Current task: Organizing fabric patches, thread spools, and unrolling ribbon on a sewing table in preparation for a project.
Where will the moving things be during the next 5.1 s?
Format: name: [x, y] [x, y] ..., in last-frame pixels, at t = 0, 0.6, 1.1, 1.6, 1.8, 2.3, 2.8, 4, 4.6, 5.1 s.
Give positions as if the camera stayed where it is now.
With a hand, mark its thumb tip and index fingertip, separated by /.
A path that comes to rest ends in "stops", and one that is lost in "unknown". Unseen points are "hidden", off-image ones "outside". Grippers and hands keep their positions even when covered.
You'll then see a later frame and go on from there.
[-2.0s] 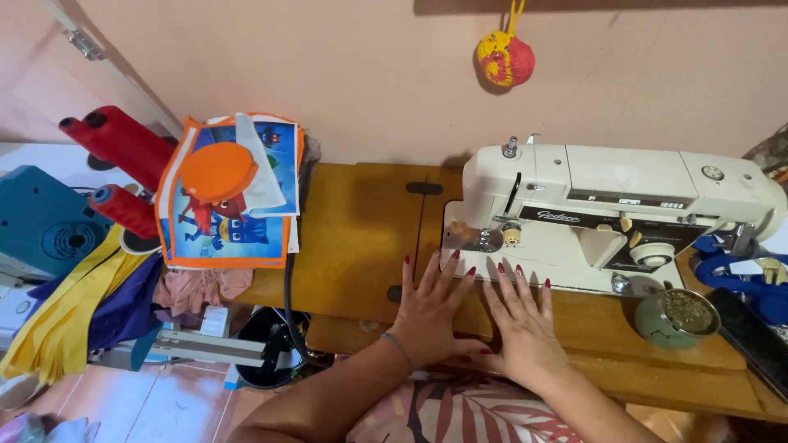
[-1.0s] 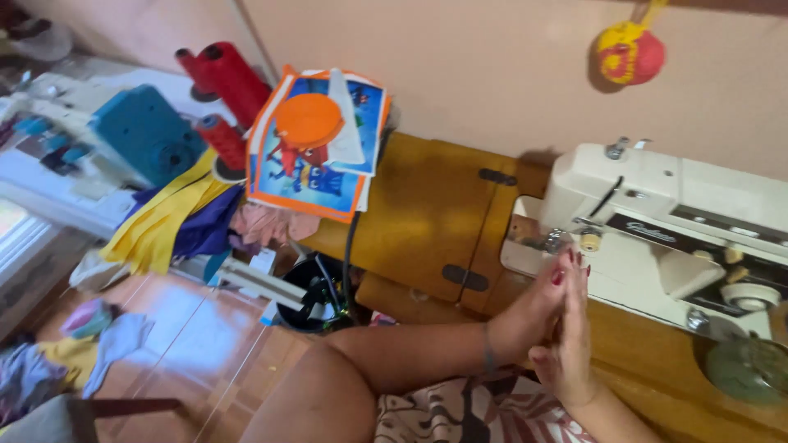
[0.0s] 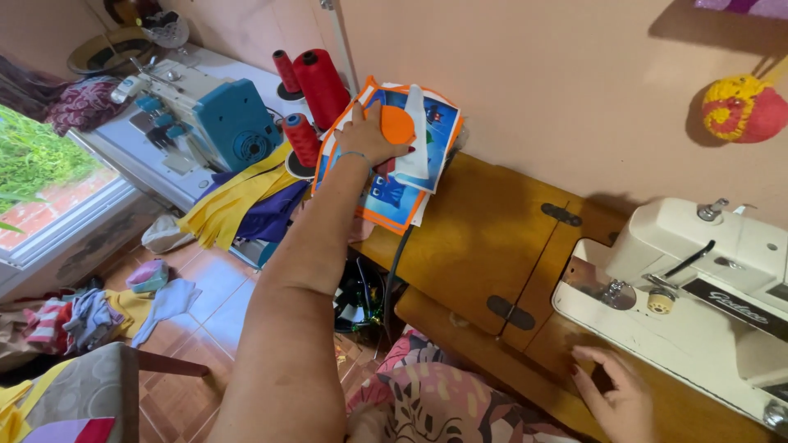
orange ribbon roll: [389, 126] [567, 363] [601, 365] [599, 371] [597, 369] [592, 381] [575, 428] [583, 376] [558, 401] [548, 407]
white-edged cartoon fabric patch: [421, 138] [421, 138] [422, 135] [422, 139] [422, 139] [505, 162] [577, 302] [568, 309] stops
left hand: [413, 146]/[377, 101] [548, 398]/[586, 331] [393, 167]/[407, 150] [382, 167]/[393, 168] [385, 169]/[395, 161] [509, 133]/[512, 134] [561, 258]/[570, 248] [584, 372]/[593, 345] [581, 386]/[601, 366] [586, 391]/[592, 394]
right hand: [575, 374]/[575, 354] [574, 381]/[582, 340] [615, 387]/[631, 358] [613, 397]/[629, 358] [612, 395]/[623, 358] [613, 404]/[619, 362] outside/[611, 396] [628, 397]/[630, 371] [612, 396]/[606, 391] [617, 387]/[605, 382]

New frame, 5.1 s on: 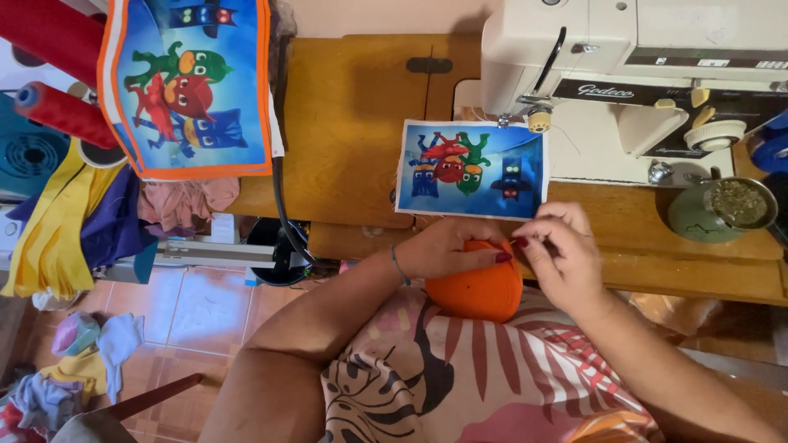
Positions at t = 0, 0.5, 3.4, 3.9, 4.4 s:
orange ribbon roll: [475, 281] [475, 275] [445, 258] [445, 260] [444, 226]
left hand: [501, 252]/[509, 250] [486, 253]/[495, 253] [462, 235]/[469, 231] [464, 238]/[472, 234] [440, 198]/[451, 189]
right hand: [528, 231]/[517, 232] [668, 252]/[655, 249] outside unknown

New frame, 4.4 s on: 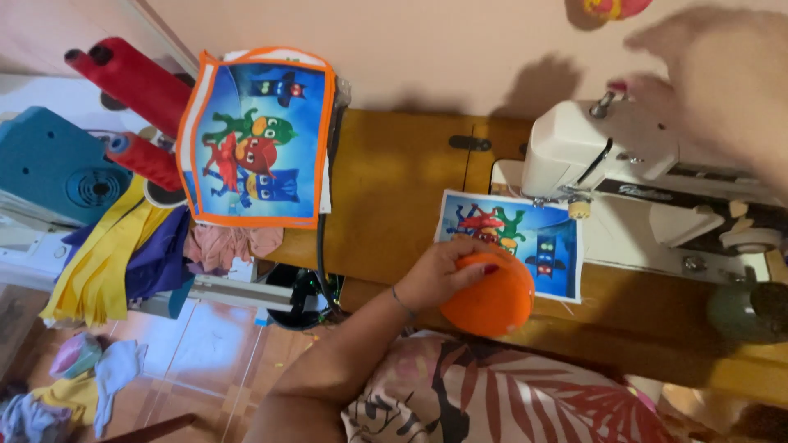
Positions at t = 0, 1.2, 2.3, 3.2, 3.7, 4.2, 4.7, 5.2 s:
orange ribbon roll: [488, 294] [559, 332] [604, 360] [653, 319] [656, 294] [662, 297] [658, 295] [740, 331]
green mate cup with straw: [751, 313] [751, 313] [751, 313] [751, 313] [751, 313] [751, 313] [773, 382] outside
left hand: [486, 266]/[496, 258] [522, 292]/[528, 272] [408, 219]/[422, 205] [404, 214]/[417, 208] [447, 240]/[444, 244] [554, 279]/[548, 260] [629, 348]/[663, 257] [696, 373]/[750, 292]
right hand: [629, 76]/[638, 36] [574, 330]/[575, 299] [585, 360]/[585, 309] [648, 283]/[649, 269] [650, 304]/[663, 280] [729, 336]/outside [738, 407]/outside outside

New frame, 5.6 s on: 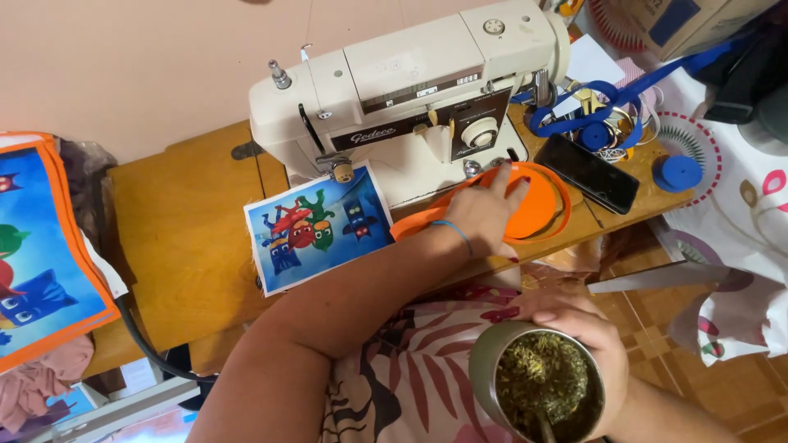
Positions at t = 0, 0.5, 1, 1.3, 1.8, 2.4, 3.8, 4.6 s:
white-edged cartoon fabric patch: [320, 226] [320, 226] [320, 226] [320, 226] [320, 226] [320, 226] [304, 252] [299, 255]
green mate cup with straw: [537, 383] [566, 382] [627, 334] [722, 242] [661, 202] [653, 193] hidden hidden
black smartphone: [586, 174] [589, 175] [576, 170] [586, 165] [548, 136] [560, 161] stops
left hand: [517, 261]/[526, 182] [563, 203]/[574, 209] [595, 205]/[611, 187] [600, 194]/[609, 194] [555, 167]/[560, 176] [512, 219]/[520, 180] [347, 248]/[338, 208] [331, 227]/[338, 204]
right hand: [558, 441]/[548, 320] [577, 436]/[576, 320] [608, 399]/[621, 288] [679, 265]/[771, 232] [629, 214]/[689, 195] [617, 249]/[630, 253] [386, 217]/[384, 205] [366, 209]/[367, 196]

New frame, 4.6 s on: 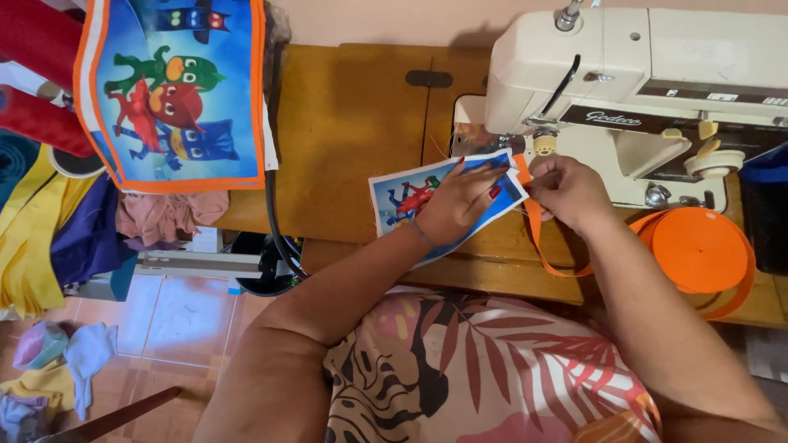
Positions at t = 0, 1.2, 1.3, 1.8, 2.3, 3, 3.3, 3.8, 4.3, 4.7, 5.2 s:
right hand: [536, 190]/[539, 175] [525, 188]/[524, 174] [524, 187]/[523, 174] [525, 177]/[524, 169] [517, 183]/[519, 168] [516, 182]/[509, 172] [516, 185]/[516, 176] [519, 187]/[514, 178] [532, 170]/[529, 152] [508, 168]/[534, 140] [539, 160]/[563, 132]

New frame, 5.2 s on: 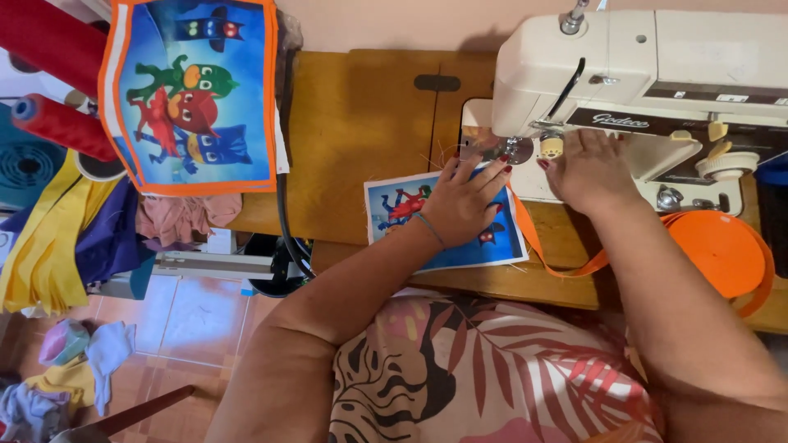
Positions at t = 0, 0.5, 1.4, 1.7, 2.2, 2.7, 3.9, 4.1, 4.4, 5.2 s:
white-edged cartoon fabric patch: [446, 221] [447, 220] [413, 207] stops
left hand: [497, 202]/[509, 170] [501, 206]/[512, 171] [473, 199]/[486, 158] [469, 165]/[477, 137] [523, 99]/[544, 69] outside [432, 257]/[447, 239] [428, 271]/[435, 254] [420, 273]/[428, 253] [506, 258]/[558, 230]
right hand: [546, 164]/[571, 136] [544, 236]/[537, 203] outside outside outside outside [590, 146]/[595, 138] [596, 142]/[599, 137] [589, 125]/[589, 130] [606, 343]/[592, 289]

